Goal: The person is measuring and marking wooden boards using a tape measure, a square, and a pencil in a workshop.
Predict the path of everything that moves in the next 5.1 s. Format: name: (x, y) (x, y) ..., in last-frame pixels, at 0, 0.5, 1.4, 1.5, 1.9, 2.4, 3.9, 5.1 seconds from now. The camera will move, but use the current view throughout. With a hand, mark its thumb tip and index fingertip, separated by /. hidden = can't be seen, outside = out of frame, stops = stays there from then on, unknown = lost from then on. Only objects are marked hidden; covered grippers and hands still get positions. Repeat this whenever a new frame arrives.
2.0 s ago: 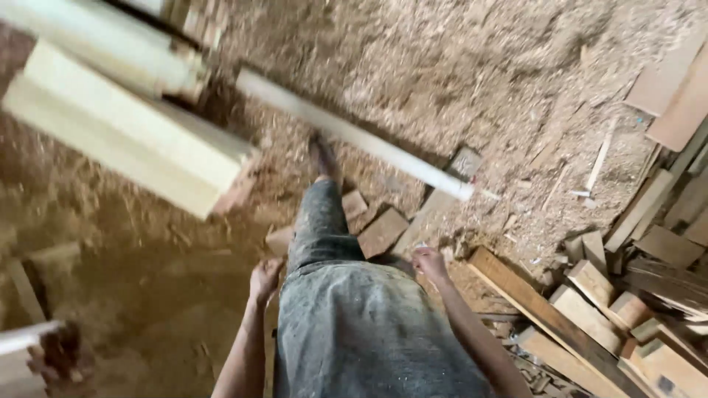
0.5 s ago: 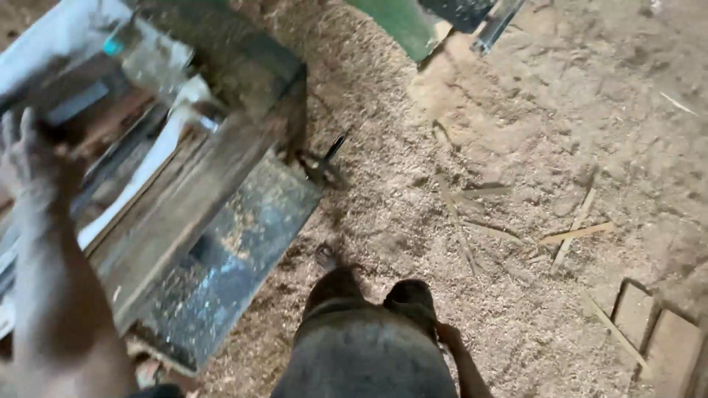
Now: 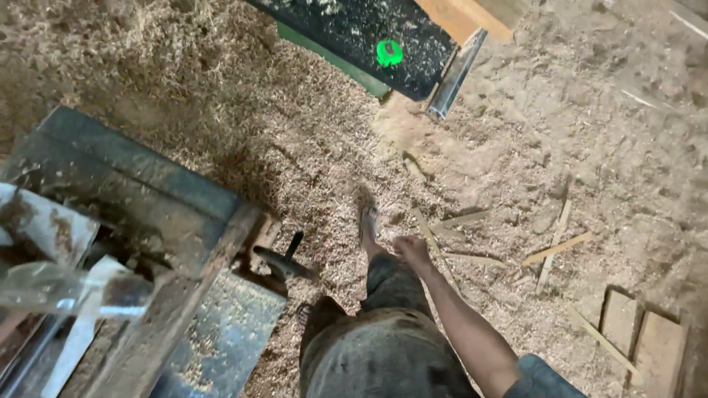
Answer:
green tape measure: (388, 53) (383, 57) outside outside outside outside stops
right hand: (393, 240)/(396, 239) (380, 70)/(378, 45) outside outside outside outside outside outside

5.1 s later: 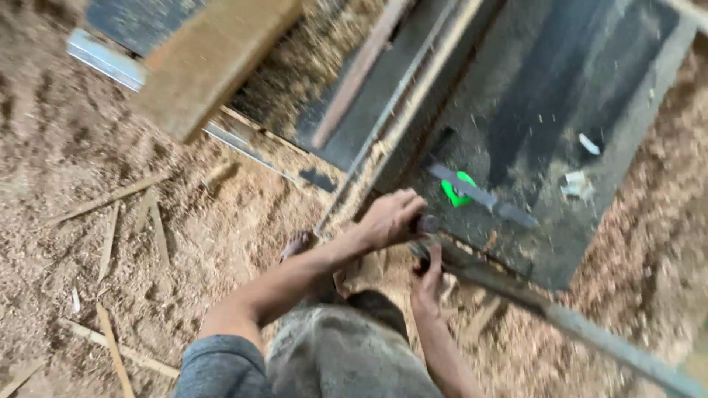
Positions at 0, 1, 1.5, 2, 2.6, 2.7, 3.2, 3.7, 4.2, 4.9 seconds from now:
green tape measure: (458, 188) (487, 322) outside outside outside outside outside outside outside outside
metal try square: (476, 193) (550, 313) outside outside outside outside outside outside outside outside
F-clamp with red handle: (425, 245) hidden hidden hidden outside outside outside outside outside outside
left hand: (428, 237)/(424, 214) (486, 340)/(510, 308) outside outside outside outside outside outside outside outside

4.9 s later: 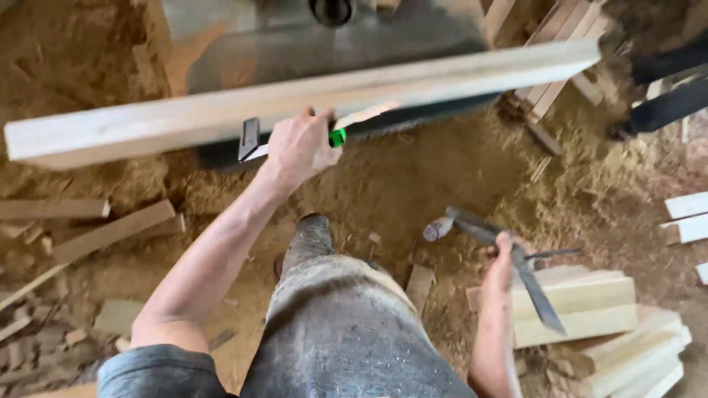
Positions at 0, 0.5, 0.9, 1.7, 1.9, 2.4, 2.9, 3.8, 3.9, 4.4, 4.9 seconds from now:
green tape measure: (336, 137) (339, 49) (363, 53) (379, 60) (387, 51) stops
metal try square: (321, 129) (322, 41) (343, 54) (373, 55) stops
F-clamp with red handle: (509, 252) (510, 31) outside (443, 17) (446, 16) hidden hidden outside stops
left hand: (337, 146)/(332, 128) (330, 56)/(330, 44) (352, 58)/(352, 45) (382, 65)/(368, 61) (391, 40)/(371, 27) (365, 122)/(350, 116) (356, 291)/(356, 295) (359, 212)/(356, 208) (366, 205)/(361, 204) (448, 174)/(446, 172) (435, 181)/(426, 177)
right hand: (505, 231)/(501, 240) outside outside (457, 12)/outside (464, 16)/(456, 2) (374, 15)/(374, 6) (300, 209)/(291, 207) (237, 345)/(231, 347) (272, 345)/(267, 346) (448, 254)/(446, 259) (480, 255)/(486, 270)

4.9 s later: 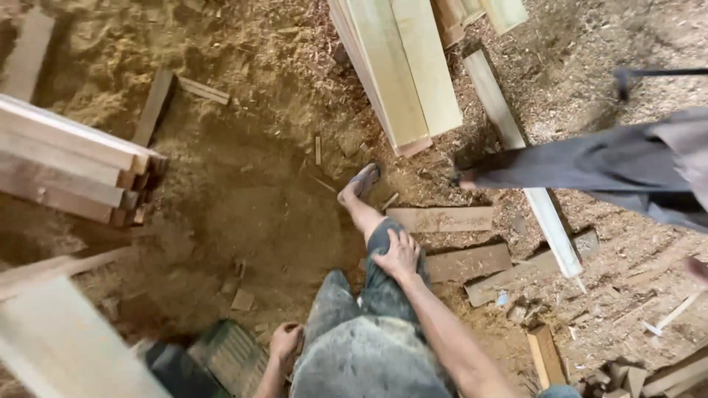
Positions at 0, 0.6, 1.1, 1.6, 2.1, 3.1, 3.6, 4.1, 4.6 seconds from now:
wide pale wooden board: (387, 66) (387, 66) (379, 64) (359, 131) (371, 262) outside outside outside outside
left hand: (302, 323)/(299, 321) (387, 125)/(375, 120) (398, 108)/(385, 113) (344, 199)/(333, 175) (332, 296)/(329, 276) outside outside outside outside
right hand: (376, 256)/(391, 231) (384, 223)/(408, 201) (391, 216)/(405, 207) (351, 117)/(363, 124) (390, 267)/(363, 255) outside (70, 394)/(65, 395) outside outside

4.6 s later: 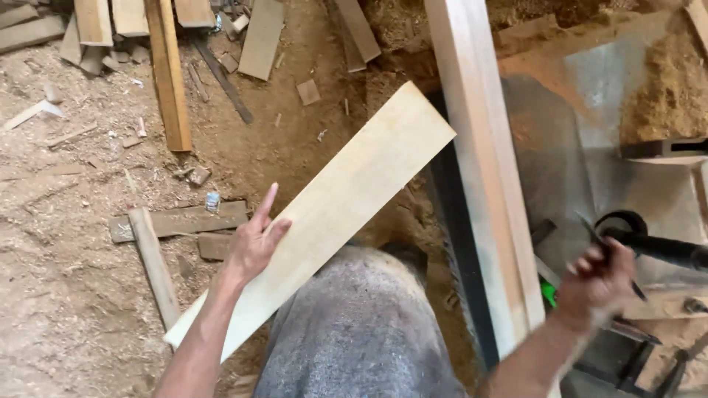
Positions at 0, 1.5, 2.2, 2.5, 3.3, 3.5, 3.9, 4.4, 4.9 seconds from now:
wide pale wooden board: (315, 221) outside outside outside (503, 26) (439, 179) (311, 273) (243, 350) outside
black pencil: (608, 254) outside outside outside (459, 41) (397, 135) (280, 256) (210, 342) outside
bundle of long wooden strips: (492, 199) (492, 199) (492, 199) (492, 199) (492, 199) (492, 199) (470, 185) (485, 190) (503, 298)
left hand: (289, 219)/(279, 184) outside outside outside outside outside (463, 113)/(508, 107) (482, 203)/(520, 193) (517, 374)/(555, 380)
right hand: (624, 252)/(609, 247) outside outside outside (493, 18)/(488, 35) (427, 133)/(420, 141) (300, 277)/(302, 273) (217, 370)/(213, 363) outside

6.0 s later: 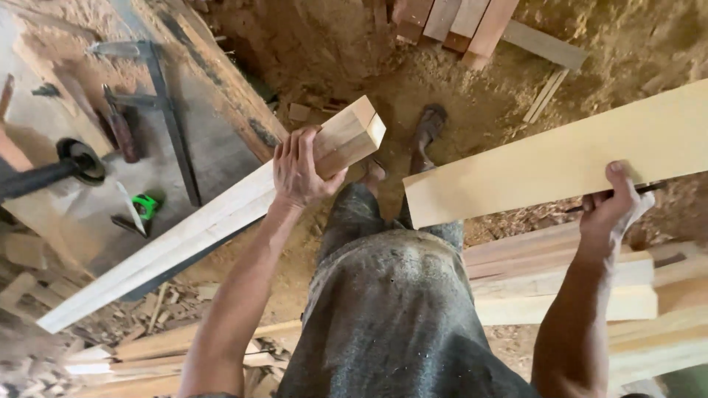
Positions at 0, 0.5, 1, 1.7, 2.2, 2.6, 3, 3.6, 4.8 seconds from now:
wide pale wooden board: (564, 157) (640, 97) (624, 78) (585, 110) (555, 123) (448, 133) (480, 96) (371, 228) (360, 180)
black pencil: (614, 198) (673, 147) (658, 128) (637, 124) (623, 121) hidden hidden hidden (432, 222)
bundle of long wooden strips: (227, 216) (228, 213) (236, 212) (209, 233) (208, 233) (178, 256) (181, 251) (181, 253) (284, 208)
left hand: (344, 163)/(317, 129) (373, 165)/(356, 109) (369, 166)/(354, 122) (375, 185)/(357, 104) (341, 188)/(348, 116) (342, 200)/(305, 98) (283, 214)/(268, 176) (291, 214)/(268, 172) (266, 56)/(232, 57)
right hand: (608, 171)/(624, 183) (664, 112)/(674, 118) (646, 84)/(647, 91) outside (591, 116)/(600, 106) (493, 121)/(496, 113) (489, 147)/(494, 153) (411, 299)/(394, 277) (410, 217)/(412, 224)

